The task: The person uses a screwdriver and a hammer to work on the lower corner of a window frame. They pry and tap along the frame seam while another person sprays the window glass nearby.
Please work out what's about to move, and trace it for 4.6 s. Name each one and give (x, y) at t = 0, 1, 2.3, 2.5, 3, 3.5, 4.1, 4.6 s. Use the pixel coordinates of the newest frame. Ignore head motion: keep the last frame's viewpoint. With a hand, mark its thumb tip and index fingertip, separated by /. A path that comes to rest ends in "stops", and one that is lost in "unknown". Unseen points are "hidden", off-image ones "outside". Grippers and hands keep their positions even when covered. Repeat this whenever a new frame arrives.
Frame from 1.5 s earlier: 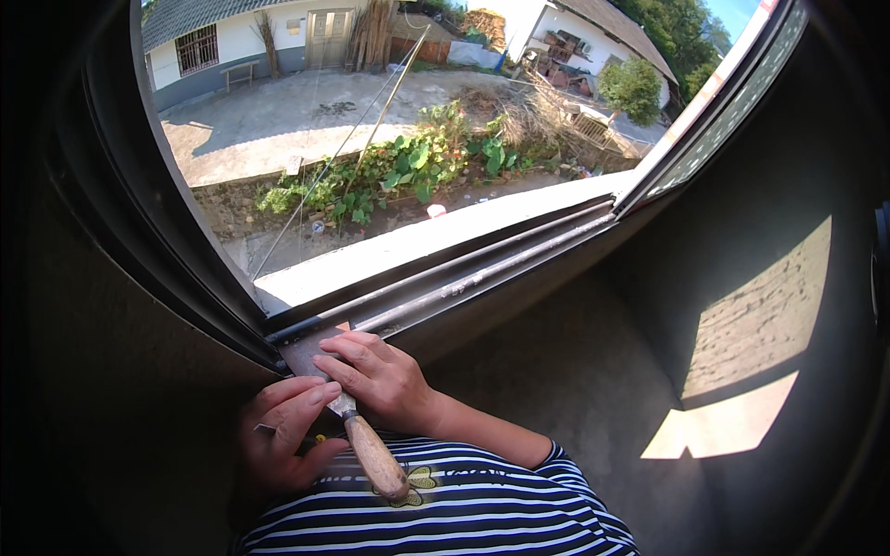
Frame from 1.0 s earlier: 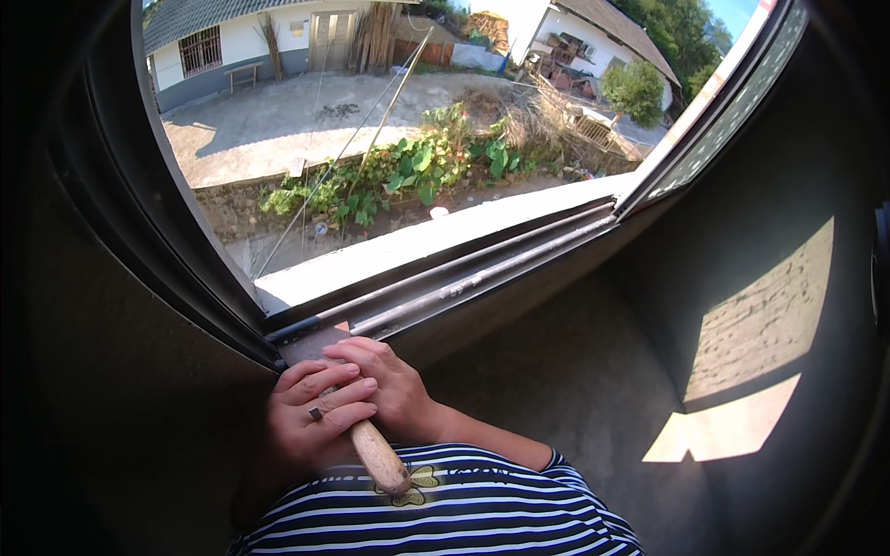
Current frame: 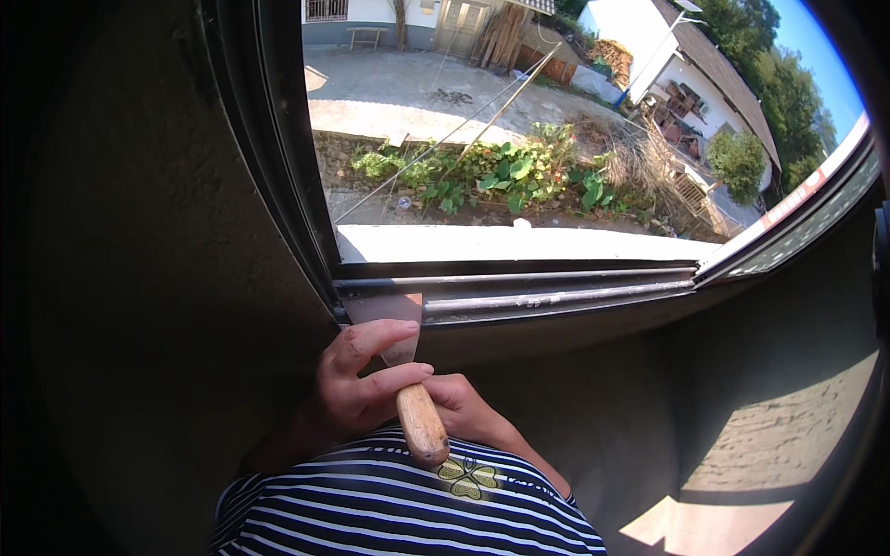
putty knife with wooden handle: (403, 375) (374, 378) (390, 375) (394, 370) (392, 367) (393, 372) (396, 369) (407, 377)
green-handled screwdriver: hidden (491, 345) (479, 310) (480, 315) (471, 301) (458, 304) (461, 298) (537, 287)
left hand: (423, 394)/(424, 366) (417, 379)/(398, 359) (419, 367)/(411, 359) (425, 365)/(413, 350) (418, 366)/(407, 350) (417, 379)/(411, 366) (424, 389)/(426, 375) (445, 384)/(426, 375)
right hand: (403, 405)/(390, 398) (499, 366)/(501, 341) (483, 307)/(483, 308) (489, 314)/(490, 313) (472, 301)/(471, 296) (465, 307)/(464, 299) (476, 308)/(477, 297) (550, 299)/(551, 290)

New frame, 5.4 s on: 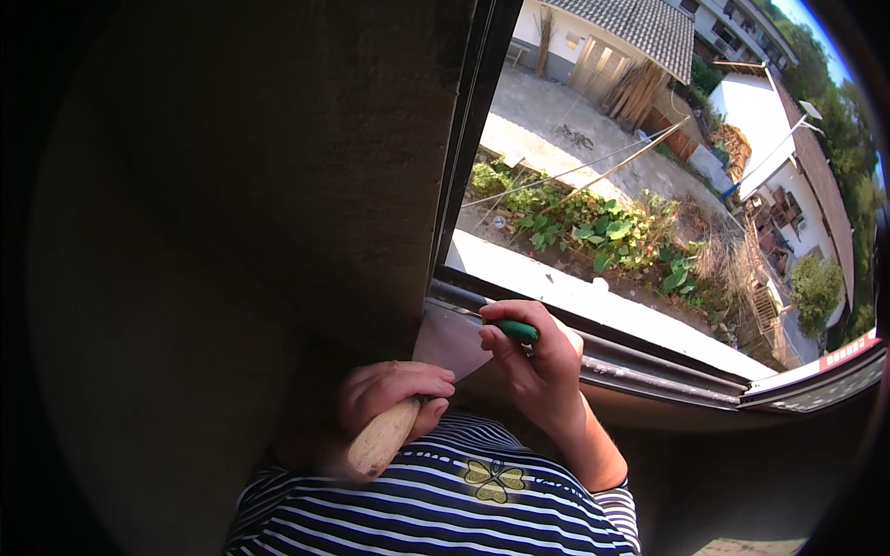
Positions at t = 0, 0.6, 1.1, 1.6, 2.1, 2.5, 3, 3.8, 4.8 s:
putty knife with wooden handle: (421, 386) (418, 392) (416, 393) (418, 391) (437, 358) (437, 370) (444, 355) (440, 380) (450, 383)
green-handled screwdriver: (495, 325) (472, 312) (471, 313) (495, 316) (550, 330) (565, 352) (570, 347) (542, 351) (530, 350)
left hand: (447, 399)/(444, 386) (446, 400)/(443, 389) (445, 406)/(444, 396) (442, 405)/(439, 394) (471, 364)/(463, 348) (463, 374)/(462, 361) (473, 360)/(471, 346) (465, 379)/(469, 373) (452, 389)/(467, 359)
right hand: (479, 328)/(484, 310) (465, 314)/(463, 300) (467, 315)/(463, 302) (493, 314)/(490, 305) (544, 332)/(551, 319) (574, 360)/(580, 349) (578, 351)/(583, 342) (540, 362)/(549, 351) (530, 363)/(541, 350)

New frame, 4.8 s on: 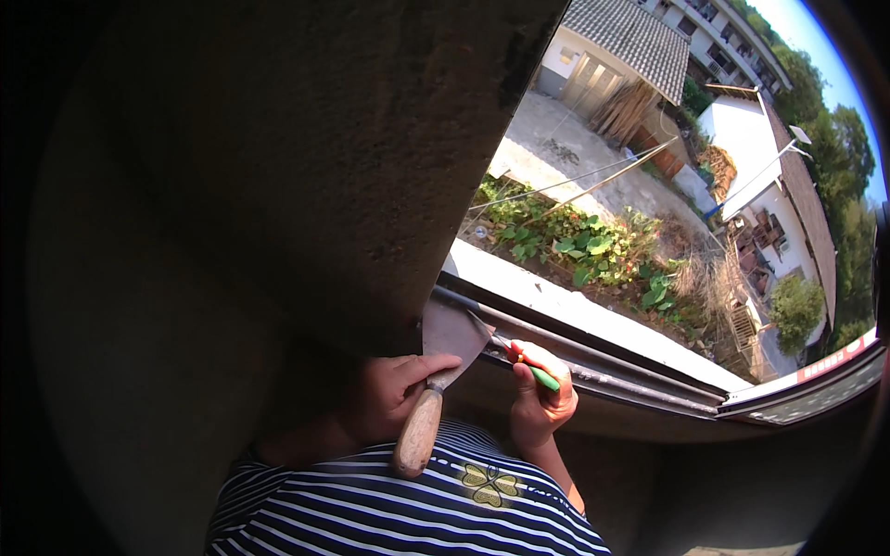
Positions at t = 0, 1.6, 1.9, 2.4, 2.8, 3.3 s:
putty knife with wooden handle: (437, 384) (434, 382) (432, 382) (433, 381) (435, 386) (503, 337)
green-handled screwdriver: (516, 354) (504, 350) (506, 350) (499, 343) (512, 348) (590, 335)
left hand: (438, 390)/(455, 361) (443, 385)/(459, 388) (441, 383)/(456, 389) (440, 383)/(458, 386) (440, 392)/(458, 397) (510, 342)/(529, 347)
right hand: (515, 367)/(526, 354) (503, 363)/(513, 351) (506, 367)/(516, 353) (493, 355)/(505, 342) (515, 363)/(524, 349) (584, 358)/(597, 344)

